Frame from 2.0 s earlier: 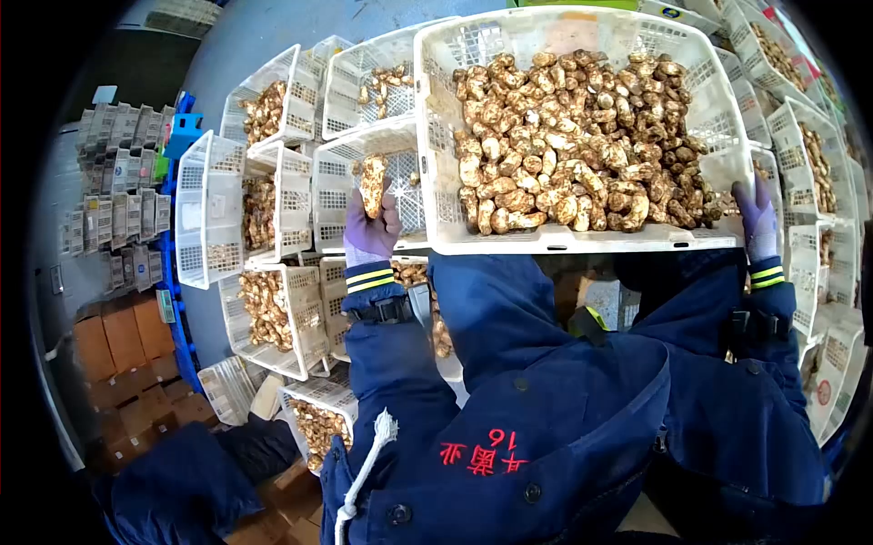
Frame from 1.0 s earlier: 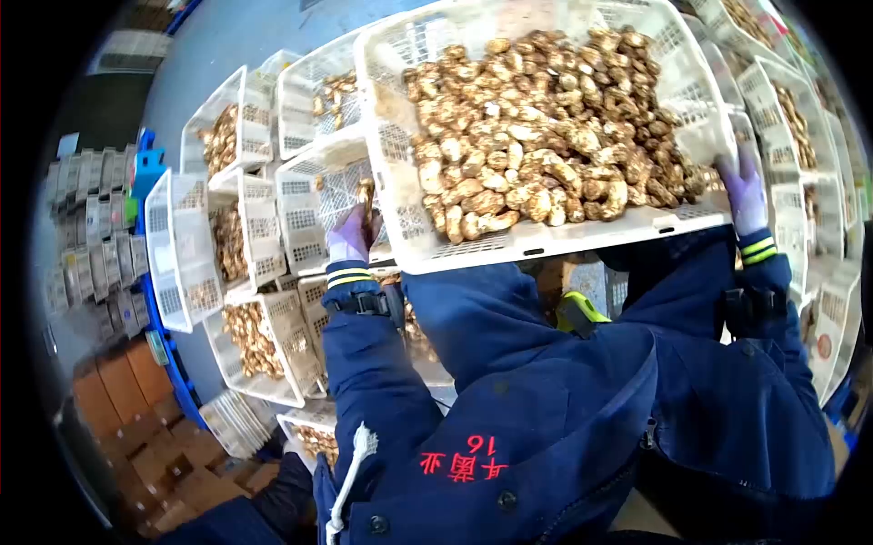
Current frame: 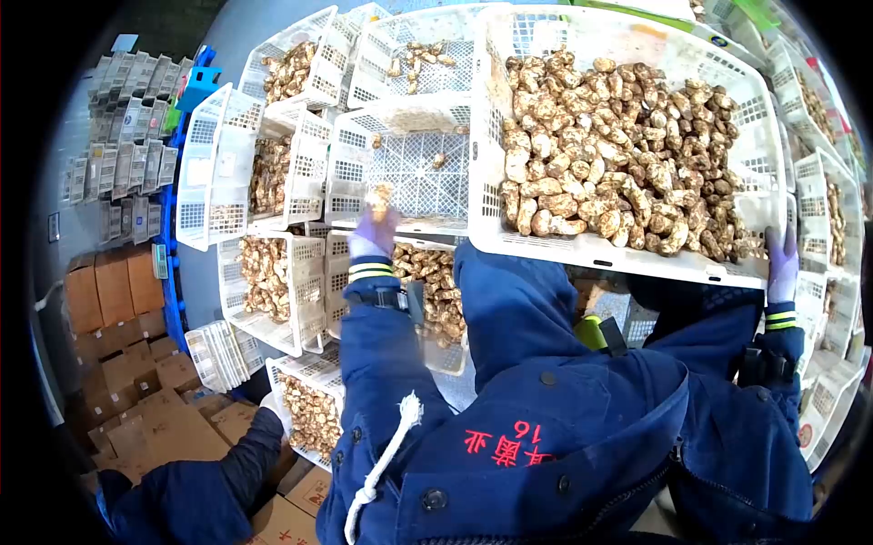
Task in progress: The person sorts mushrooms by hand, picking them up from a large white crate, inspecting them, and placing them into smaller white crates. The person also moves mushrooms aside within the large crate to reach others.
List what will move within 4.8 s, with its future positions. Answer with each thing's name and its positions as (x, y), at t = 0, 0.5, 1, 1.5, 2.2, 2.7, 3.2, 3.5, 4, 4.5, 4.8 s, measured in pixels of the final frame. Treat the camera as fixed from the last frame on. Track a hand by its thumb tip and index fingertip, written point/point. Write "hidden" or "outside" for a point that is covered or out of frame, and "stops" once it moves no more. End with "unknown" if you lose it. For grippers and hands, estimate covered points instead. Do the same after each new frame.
handful of pale mushrooms: hidden hidden hidden hidden (610, 92) (585, 77) (566, 66) (594, 72) (650, 87) (691, 221) (680, 222)
left hand: (364, 205)/(373, 201) (494, 84)/(493, 68) (651, 169)/(667, 157) (619, 103)/(611, 107) (614, 52)/(637, 85) (669, 148)/(657, 122) (587, 66)/(585, 52) (610, 99)/(612, 84) (669, 102)/(665, 96) (687, 178)/(712, 173) (671, 179)/(706, 168)
right hand: (772, 234)/(778, 222) (770, 232)/(781, 218) (774, 232)/(777, 216) (773, 234)/(780, 217) (772, 234)/(780, 216) (777, 232)/(779, 218) (777, 234)/(782, 218) (779, 231)/(779, 217) (776, 231)/(779, 216) (776, 252)/(792, 224) (751, 260)/(760, 226)

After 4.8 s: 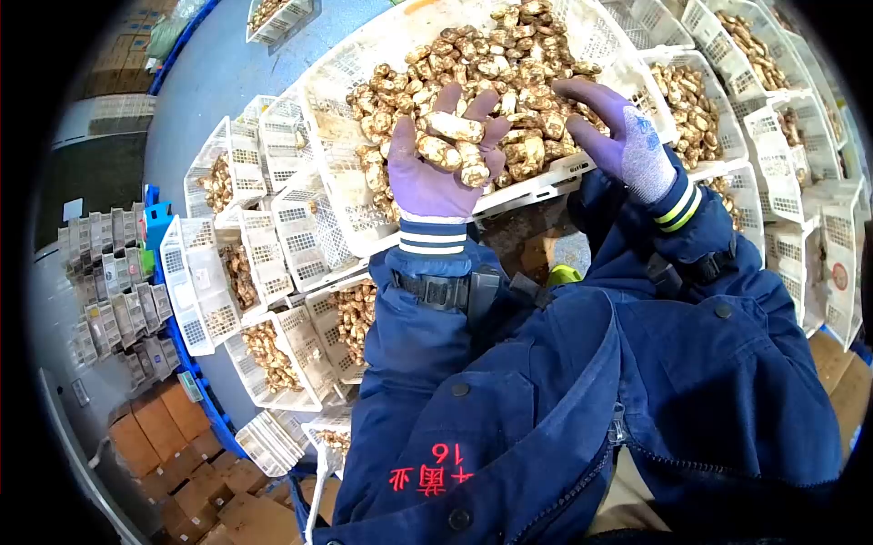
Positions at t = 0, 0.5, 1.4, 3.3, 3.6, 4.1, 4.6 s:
handful of pale mushrooms: (454, 146) (333, 203) hidden hidden hidden hidden hidden
left hand: (408, 124)/(454, 87) (292, 194)/(319, 145) (314, 145)/(319, 126) (429, 31)/(425, 33) (463, 66)/(468, 38) (431, 82)/(437, 56) (444, 56)/(433, 40)
right hand: (573, 123)/(562, 87) (552, 108)/(538, 79) (483, 82)/(481, 68) (616, 90)/(608, 76) stops

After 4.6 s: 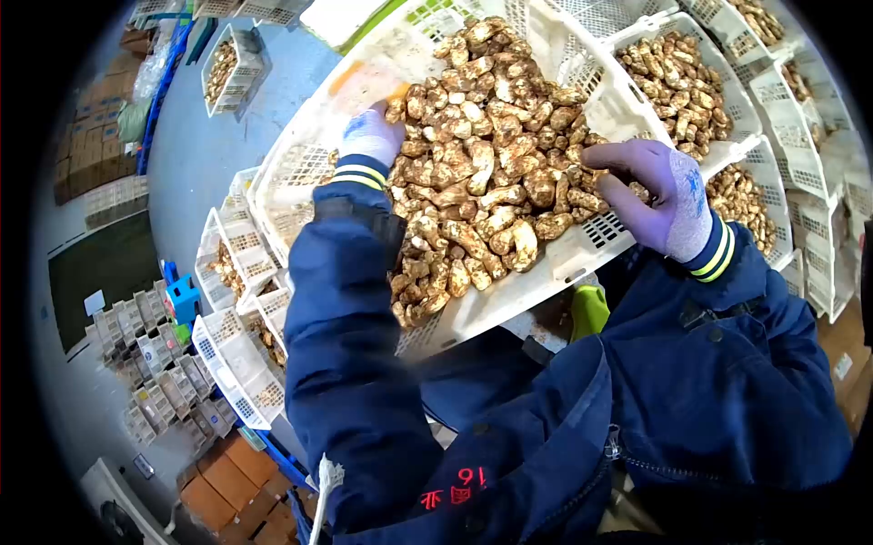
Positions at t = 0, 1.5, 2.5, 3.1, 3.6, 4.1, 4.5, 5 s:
single pale mushroom: hidden hidden hidden hidden hidden (749, 242) (772, 282) (531, 339)
left hand: (397, 123)/(379, 102) (399, 230)/(389, 213) (383, 272)/(379, 260) (386, 271)/(383, 261) (383, 275)/(378, 265) (388, 267)/(384, 257) (609, 313)/(601, 251) (525, 307)/(538, 292)
right hand: (605, 182)/(594, 158) (791, 239)/(795, 225) (681, 284)/(677, 272) (709, 270)/(714, 251) (675, 222)/(682, 213) (758, 247)/(745, 224) (774, 301)/(771, 257) (752, 252)/(761, 238)

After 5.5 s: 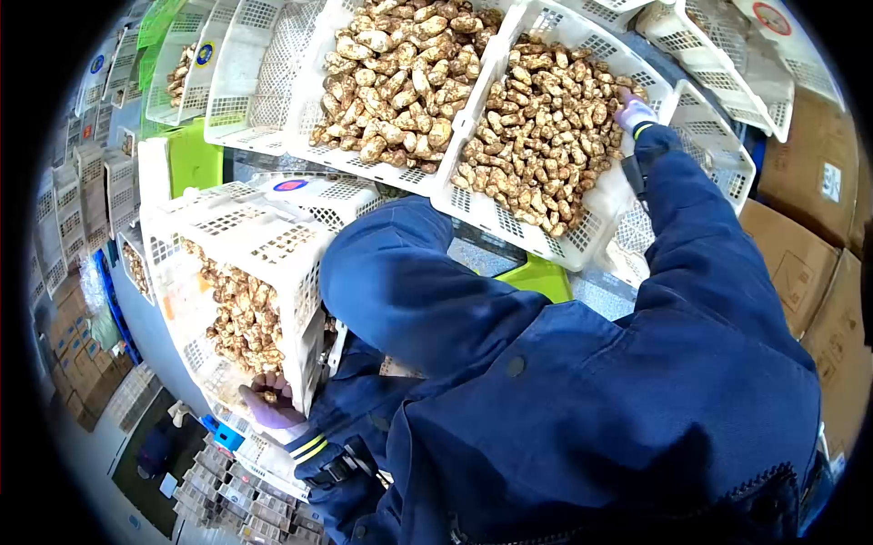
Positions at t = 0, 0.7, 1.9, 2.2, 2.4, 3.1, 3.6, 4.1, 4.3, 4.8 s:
single pale mushroom: (270, 396) (272, 388) (276, 394) (286, 430) (284, 440) (287, 417) hidden hidden hidden hidden
left hand: (237, 390)/(260, 377) (244, 377)/(266, 369) (246, 385)/(261, 373) (269, 427)/(255, 412) (269, 452)/(267, 432) (292, 416)/(291, 414) (253, 391)/(243, 374) (254, 377)/(254, 367) (271, 368)/(260, 360) (214, 397)/(208, 373)
right hand: (614, 112)/(619, 86) (537, 92)/(537, 68) (578, 241)/(572, 228) (543, 204)/(545, 187) (406, 217)/(388, 181) (262, 345)/(246, 331) (225, 314)/(205, 310) stops

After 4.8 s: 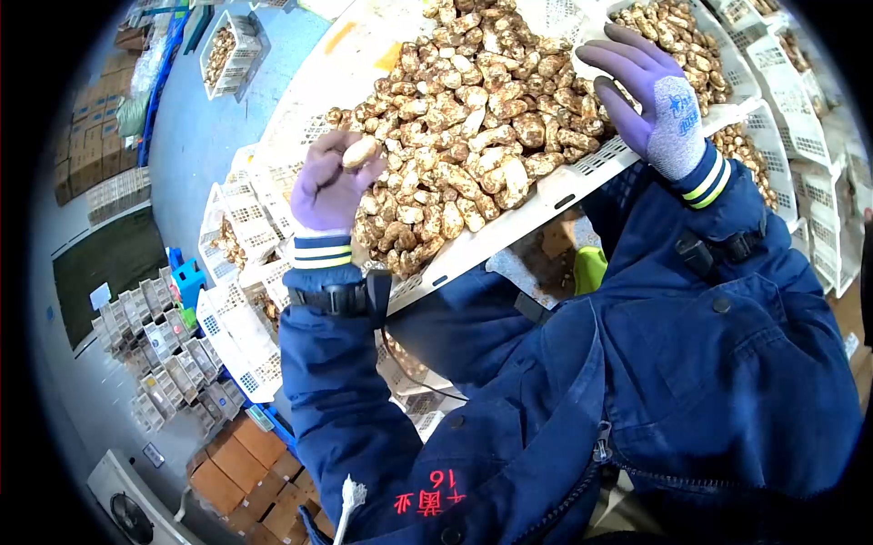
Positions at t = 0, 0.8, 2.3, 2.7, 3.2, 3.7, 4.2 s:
handful of small mushrooms: (359, 153) (392, 158) (442, 121) (337, 192) (258, 266) hidden hidden
left hand: (339, 163)/(352, 131) (398, 176)/(395, 146) (463, 126)/(470, 104) (503, 141)/(505, 124) (233, 261)/(239, 246) (207, 191)/(214, 186) (509, 100)/(521, 64)

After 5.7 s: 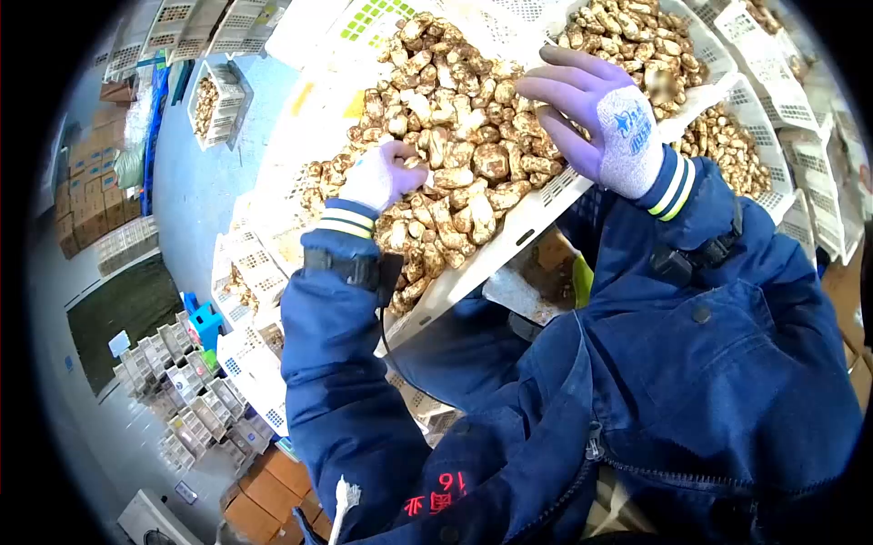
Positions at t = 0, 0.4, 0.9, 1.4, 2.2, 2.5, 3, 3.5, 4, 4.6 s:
handful of brown mushrooms: (406, 166) (425, 152) (414, 154) hidden hidden (246, 273) hidden hidden hidden hidden
left hand: (423, 165)/(408, 152) (440, 133)/(437, 139) (429, 143)/(431, 134) (474, 124)/(461, 121) (461, 86)/(455, 66) (237, 254)/(222, 239) (210, 235)/(210, 229) (431, 173)/(414, 150) (466, 134)/(435, 106) (216, 276)/(223, 261)

